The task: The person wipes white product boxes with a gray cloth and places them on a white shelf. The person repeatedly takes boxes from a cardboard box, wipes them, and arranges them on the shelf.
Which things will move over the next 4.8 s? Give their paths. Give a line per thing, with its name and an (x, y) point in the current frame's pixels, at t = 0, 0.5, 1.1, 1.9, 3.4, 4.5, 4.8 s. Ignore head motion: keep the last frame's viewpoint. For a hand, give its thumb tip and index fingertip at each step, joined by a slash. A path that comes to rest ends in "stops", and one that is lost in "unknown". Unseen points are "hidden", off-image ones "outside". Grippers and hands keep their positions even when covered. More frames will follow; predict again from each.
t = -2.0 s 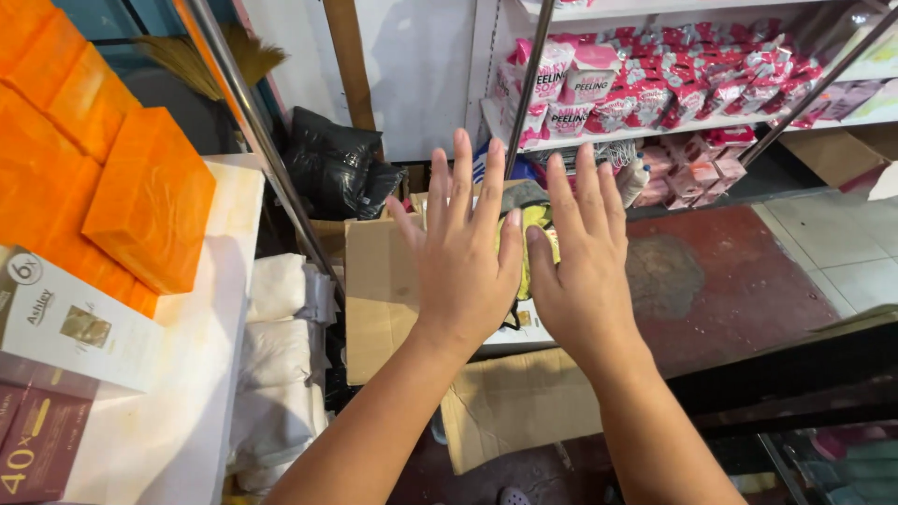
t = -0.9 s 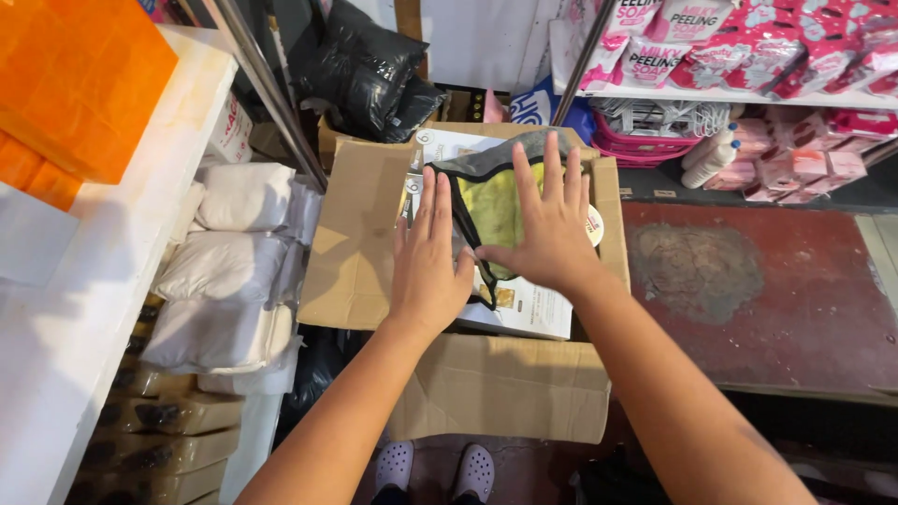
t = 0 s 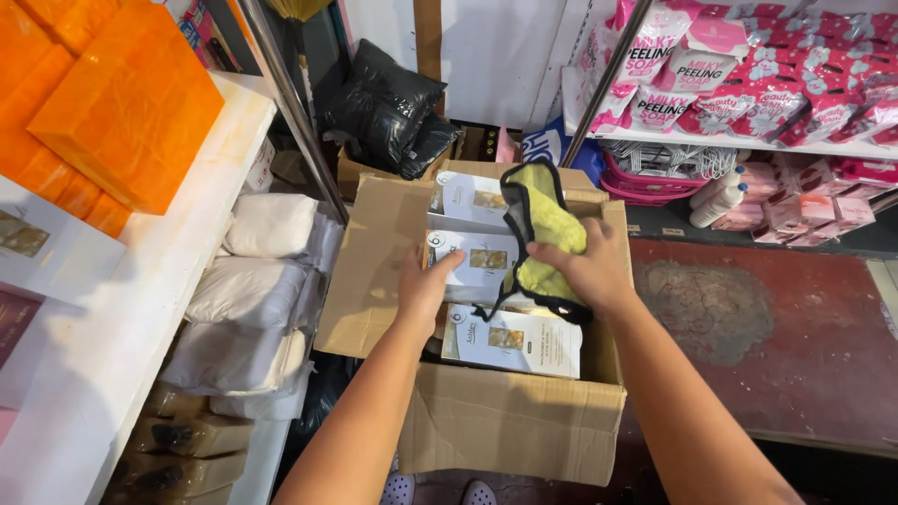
yellow and gray cloth: (544, 238) (584, 252) (564, 271) (568, 245) (556, 141) (617, 253) (609, 291)
white and gold Ashley serum box: (480, 267) (499, 262) (522, 326) (498, 298) (216, 232) (574, 265) (562, 289)
left hand: (461, 253)/(442, 239) (469, 241)/(436, 226) (505, 268)/(501, 207) (473, 245)/(456, 230) (380, 201)/(428, 222) (529, 216)/(483, 183) (504, 210)/(536, 218)
right hand: (533, 247)/(580, 220) (578, 249)/(577, 229) (564, 288)/(545, 261) (533, 262)/(534, 227) (552, 148)/(529, 141) (590, 234)/(577, 214) (542, 294)/(591, 229)

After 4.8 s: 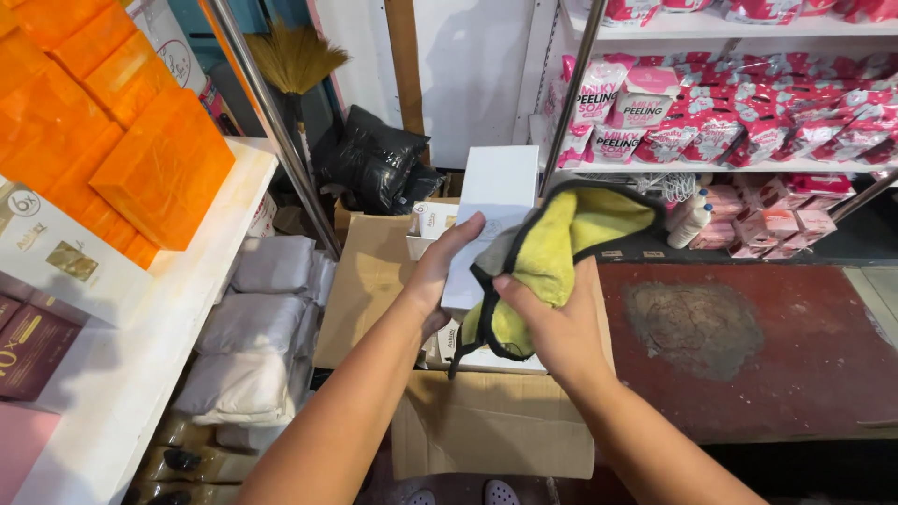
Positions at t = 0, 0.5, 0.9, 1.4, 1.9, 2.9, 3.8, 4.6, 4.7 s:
yellow and gray cloth: (554, 260) (581, 268) (572, 262) (575, 191) (571, 221) (488, 258) (565, 145) (479, 218) (492, 176)
white and gold Ashley serum box: (491, 224) (505, 218) (505, 238) (481, 276) (489, 233) (423, 215) (463, 244) (426, 213) (429, 232)
left hand: (476, 217)/(505, 225) (465, 199)/(518, 209) (479, 221)/(468, 188) (475, 260)/(481, 232) (461, 218)/(496, 208) (384, 200)/(435, 192) (438, 229)/(452, 204) (413, 228)/(383, 182) (434, 246)/(392, 178)
right hand: (508, 274)/(542, 221) (581, 249)/(550, 234) (539, 255)/(535, 232) (573, 191)/(568, 172) (574, 207)/(544, 191) (441, 288)/(475, 228) (545, 108)/(528, 117) (446, 241)/(478, 182) (461, 205)/(501, 130)

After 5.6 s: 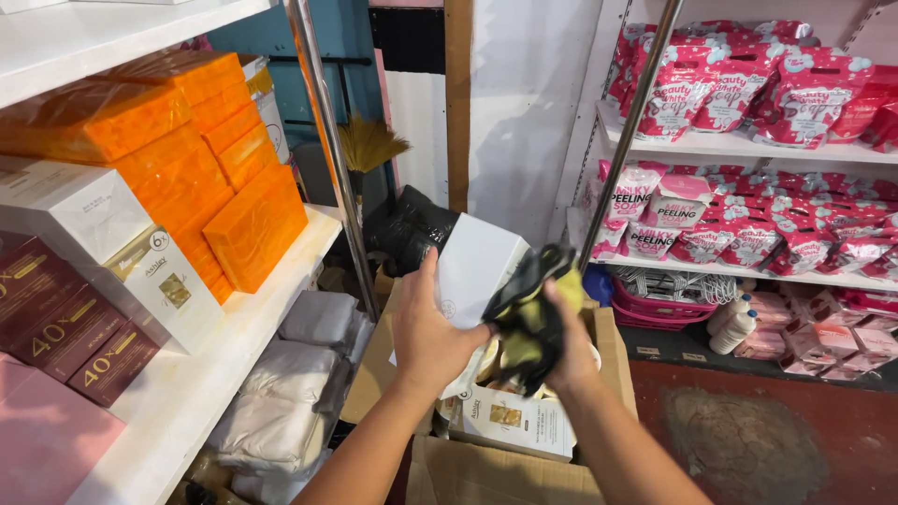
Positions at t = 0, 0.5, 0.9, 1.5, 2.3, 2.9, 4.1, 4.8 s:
yellow and gray cloth: (533, 316) (549, 333) (570, 289) (548, 238) (570, 310) (526, 411) (526, 411) hidden
white and gold Ashley serum box: (474, 295) (510, 296) (488, 296) (484, 312) (486, 296) (496, 309) (431, 276) (128, 3)
left hand: (491, 329)/(431, 247) (504, 328)/(474, 247) (474, 284)/(467, 281) (484, 294)/(474, 294) (469, 283)/(471, 291) (490, 297)/(478, 293) (440, 290)/(392, 262) (180, 85)/outside
right hand: (551, 286)/(518, 290) (548, 288)/(511, 286) (525, 290)/(530, 271) (510, 237)/(523, 227) (541, 311)/(555, 306) (545, 327)/(551, 318) (453, 327)/(467, 250) (192, 123)/(232, 21)

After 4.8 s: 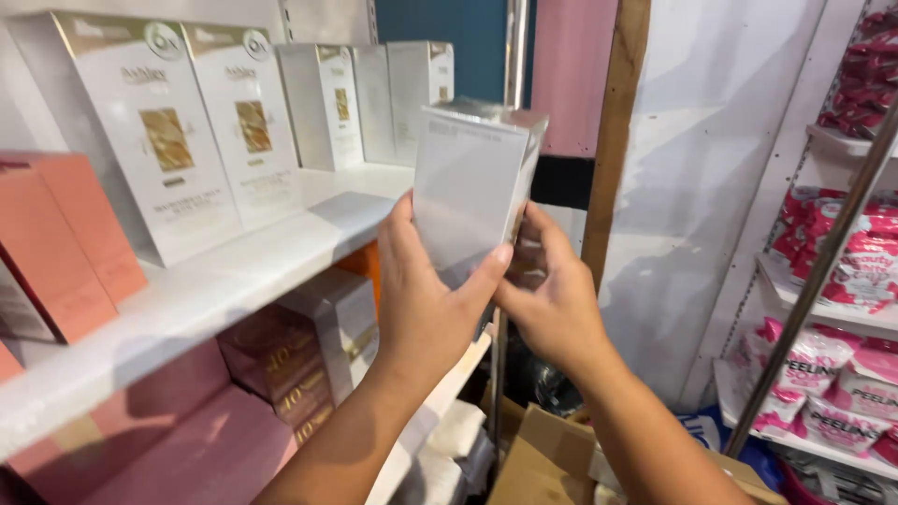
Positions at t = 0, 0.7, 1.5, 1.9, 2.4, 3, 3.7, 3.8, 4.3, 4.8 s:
white and gold Ashley serum box: (474, 196) (374, 114) (350, 120) (351, 122) (347, 122) (348, 122) (345, 119) (345, 120) (360, 134) (360, 134)
left hand: (501, 254)/(412, 189) (393, 150)/(344, 111) (352, 175)/(334, 127) (343, 187)/(339, 140) (343, 190)/(338, 148) (350, 189)/(330, 141) (355, 185)/(328, 138) (352, 186)/(332, 135) (470, 191)/(463, 145) (641, 353)/(637, 301)
right hand: (483, 272)/(519, 202) (390, 132)/(408, 119) (361, 159)/(386, 131) (361, 177)/(371, 156) (364, 174)/(360, 164) (360, 202)/(338, 153) (351, 184)/(343, 151) (352, 186)/(345, 153) (479, 187)/(486, 152) (646, 344)/(664, 301)

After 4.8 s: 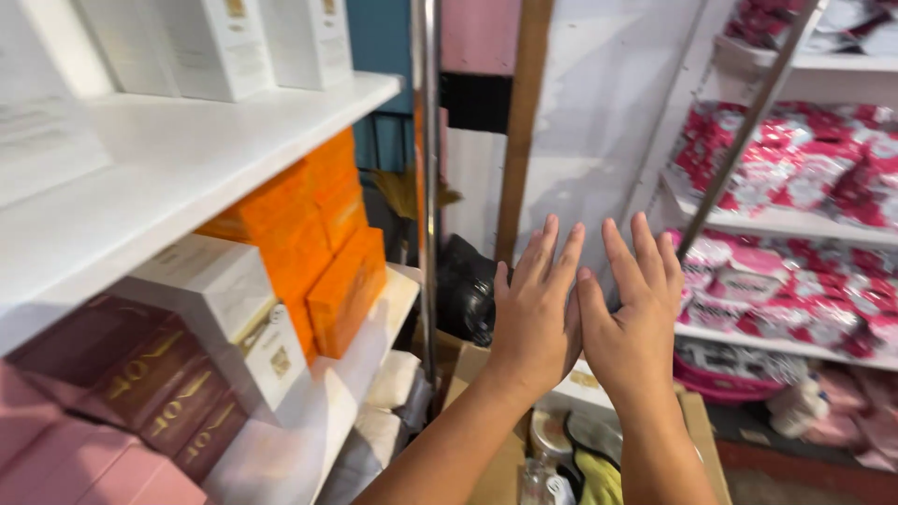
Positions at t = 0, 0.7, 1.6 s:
left hand: (582, 287)/(577, 228) (698, 456)/(686, 365) (667, 444)/(652, 364)
right hand: (587, 277)/(606, 226) (732, 466)/(747, 411) (699, 467)/(695, 411)

